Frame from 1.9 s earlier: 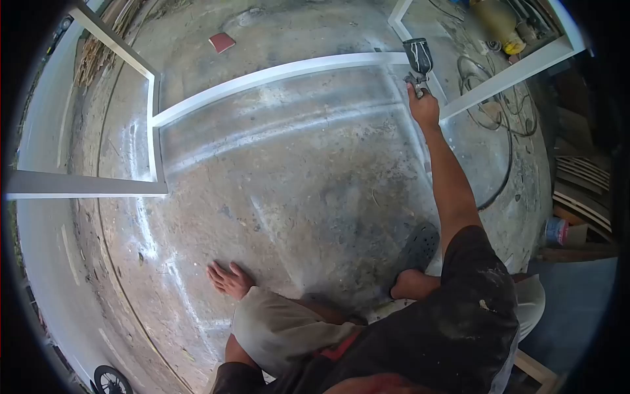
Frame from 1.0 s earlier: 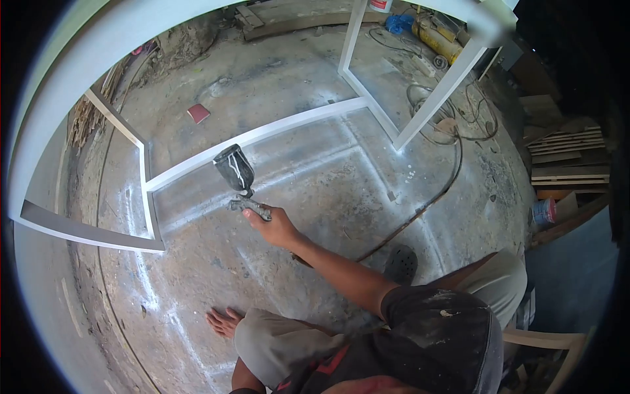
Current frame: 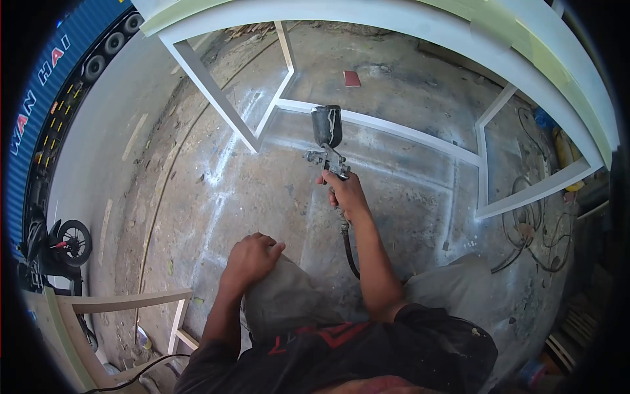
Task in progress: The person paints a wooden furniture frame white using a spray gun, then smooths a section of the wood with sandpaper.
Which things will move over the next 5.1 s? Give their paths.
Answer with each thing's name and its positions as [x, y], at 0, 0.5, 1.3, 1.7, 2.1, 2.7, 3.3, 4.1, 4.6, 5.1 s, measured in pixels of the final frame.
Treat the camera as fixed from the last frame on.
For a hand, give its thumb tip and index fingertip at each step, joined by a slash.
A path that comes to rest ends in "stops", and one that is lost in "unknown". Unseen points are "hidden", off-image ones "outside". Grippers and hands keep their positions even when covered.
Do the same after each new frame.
spray gun with dark paint cup: [328, 143] [521, 99] hidden hidden hidden hidden [48, 123] [68, 80] [136, 52] [121, 63]
dark air hose: [349, 256] hidden hidden hidden hidden hidden [54, 99] [107, 56] [134, 78] [131, 86]
left hand: [281, 247]/[272, 246] [337, 264]/[350, 239] unknown
right hand: [325, 173]/[321, 182] [568, 273]/[527, 218] unknown

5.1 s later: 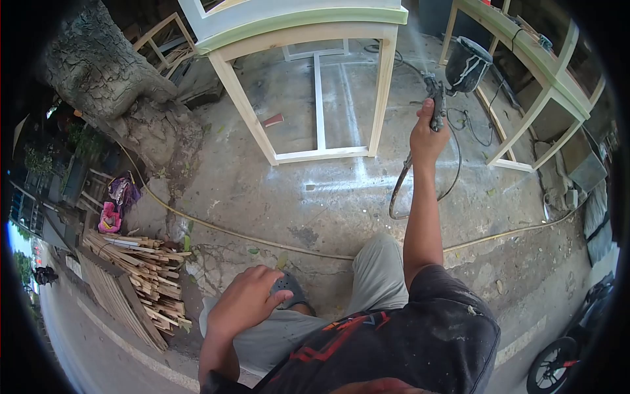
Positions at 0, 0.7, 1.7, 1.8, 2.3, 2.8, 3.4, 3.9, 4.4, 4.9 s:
spray gun with dark paint cup: [453, 82] [279, 67] [447, 75] [426, 70] [222, 83] [400, 57] [247, 73] [334, 50] [360, 52] [261, 64]
dark air hose: [448, 191] [385, 189] [360, 204] [355, 204] [360, 184] [361, 205] [393, 189] [350, 205] [414, 184] [378, 177]
left hand: [290, 295]/[279, 275] [309, 333]/[301, 315] [303, 340]/[299, 316] [302, 340]/[297, 317] [306, 338]/[297, 317] [305, 336]/[298, 314] [312, 337]/[304, 315] [307, 332]/[301, 310] [296, 320]/[287, 300] [304, 322]/[297, 300]
right hand: [428, 100]/[423, 111] [268, 101]/[278, 110] [418, 87]/[421, 103] [400, 89]/[402, 103] [215, 110]/[234, 114] [380, 80]/[389, 95] [241, 102]/[259, 108] [317, 73]/[331, 85] [341, 78]/[350, 83] [249, 85]/[263, 90]

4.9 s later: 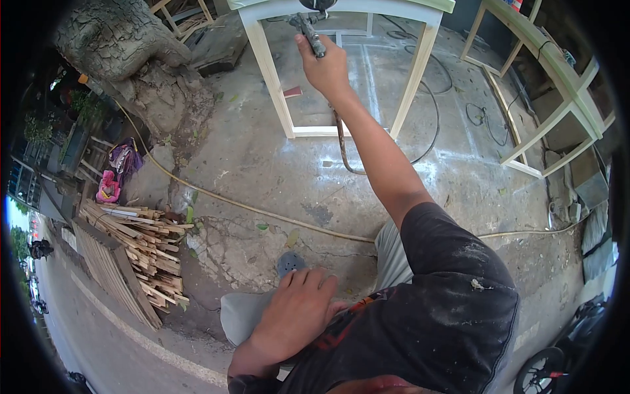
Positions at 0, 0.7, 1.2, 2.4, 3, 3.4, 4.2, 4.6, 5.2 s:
spray gun with dark paint cup: [311, 20] [491, 61] [333, 139] [272, 48] [286, 76] [297, 116] [283, 77] [243, 29] [274, 107]
dark air hose: [423, 156] [417, 165] [457, 162] [346, 138] [344, 144] [363, 157] [345, 142] [274, 158] [337, 156]
left hand: [340, 309]/[333, 283] [342, 289]/[334, 266] [304, 165]/[316, 176] [219, 119]/[226, 118] [190, 136]/[194, 134] [204, 127]/[206, 125] [222, 124]/[224, 125] [230, 125]/[231, 128] [219, 131]/[220, 135]
right hand: [297, 39]/[308, 48] [465, 66]/[454, 75] [356, 190]/[353, 194] [263, 76]/[278, 87] [275, 98]/[289, 112] [289, 134]/[299, 145] [273, 100]/[284, 109] [225, 41]/[247, 52] [267, 129]/[279, 135]

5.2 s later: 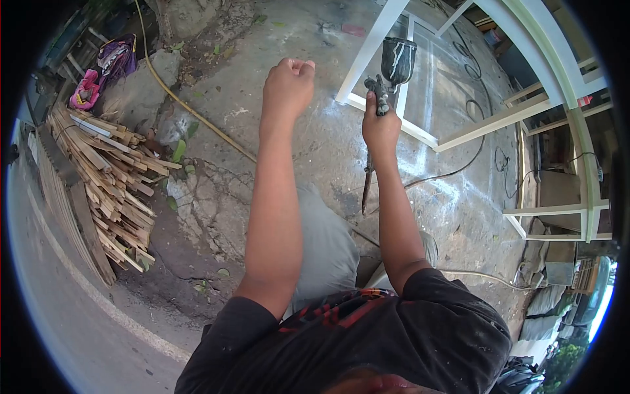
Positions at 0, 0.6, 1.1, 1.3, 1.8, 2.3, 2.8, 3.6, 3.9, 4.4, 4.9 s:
spray gun with dark paint cup: [391, 74] [345, 98] [403, 15] outside [387, 84] [409, 81] [493, 40] [417, 88] [398, 99] [443, 83] [415, 94]
dark air hose: [443, 175] [418, 176] [419, 145] [366, 132] [437, 158] [469, 182] [510, 177] [461, 167] [452, 167] [468, 170] [453, 167]
left hand: [311, 63]/[300, 68] [275, 68]/[268, 73] [282, 71]/[275, 76] [287, 72]/[280, 76] [321, 84]/[304, 87] [326, 92]/[308, 94] [336, 99]/[315, 99] [336, 103]/[312, 103] [341, 104]/[316, 104] [334, 106]/[312, 107] [333, 108]/[312, 112]
right hand: [370, 94]/[372, 108] [324, 113]/[329, 126] [370, 34]/[374, 46] outside/[427, 3] [367, 104]/[368, 118] [395, 103]/[396, 115] [492, 45]/[474, 45] [407, 110]/[405, 115] [389, 116]/[389, 122] [434, 95]/[420, 105] [408, 104]/[399, 119]

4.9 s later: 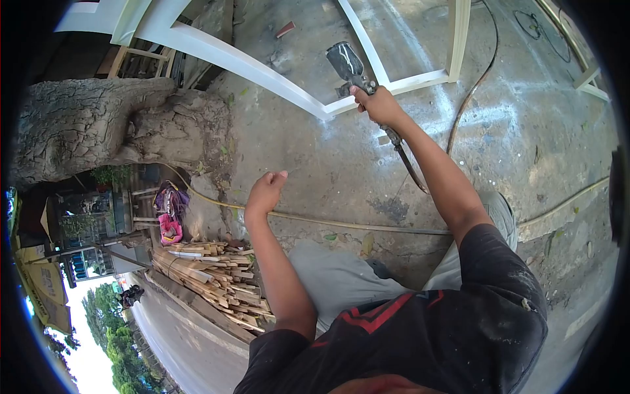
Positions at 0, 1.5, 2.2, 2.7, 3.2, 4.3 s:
spray gun with dark paint cup: [350, 71] hidden [532, 71] [491, 92] [541, 34] [477, 102]
dark air hose: [463, 104] [505, 171] [550, 112] [523, 149] [557, 86] [508, 151]
left hand: [284, 172]/[278, 184] [311, 154]/[305, 155] [311, 168]/[304, 169] [316, 171]/[307, 171] [318, 165]/[312, 165] [314, 167]/[310, 166]

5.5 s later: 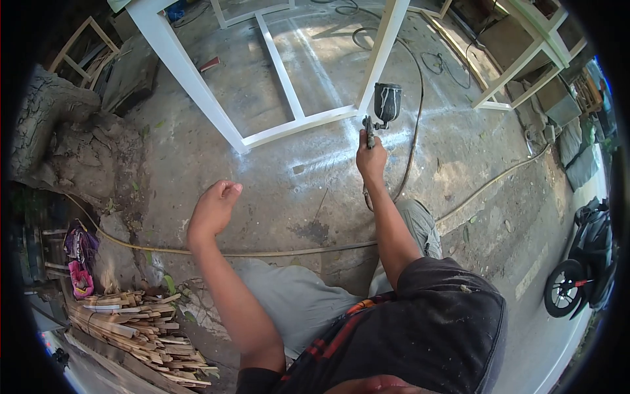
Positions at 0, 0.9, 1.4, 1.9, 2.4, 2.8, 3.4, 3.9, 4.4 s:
spray gun with dark paint cup: [382, 111] outside [395, 46] [374, 89] [364, 109] [393, 40] [445, 43] [400, 118] [485, 53]
dark air hose: [414, 146] [389, 139] [365, 169] [392, 136] [388, 142] [351, 161] [407, 172] [416, 159] [439, 164]
left hand: [238, 186]/[232, 189] [232, 182]/[228, 186] [229, 183]/[225, 187] [221, 189]/[218, 193] [215, 190]/[213, 194] [216, 186]/[214, 191] [230, 180]/[224, 183] [248, 190]/[236, 192] [262, 184]/[250, 184]
right hand: [363, 132]/[367, 145] [399, 5]/[407, 28] [364, 67]/[375, 87] [347, 105]/[354, 119] [340, 124]/[345, 137] [362, 60]/[367, 75] [420, 58]/[419, 80] [383, 133]/[384, 143] [474, 45]/[459, 56]

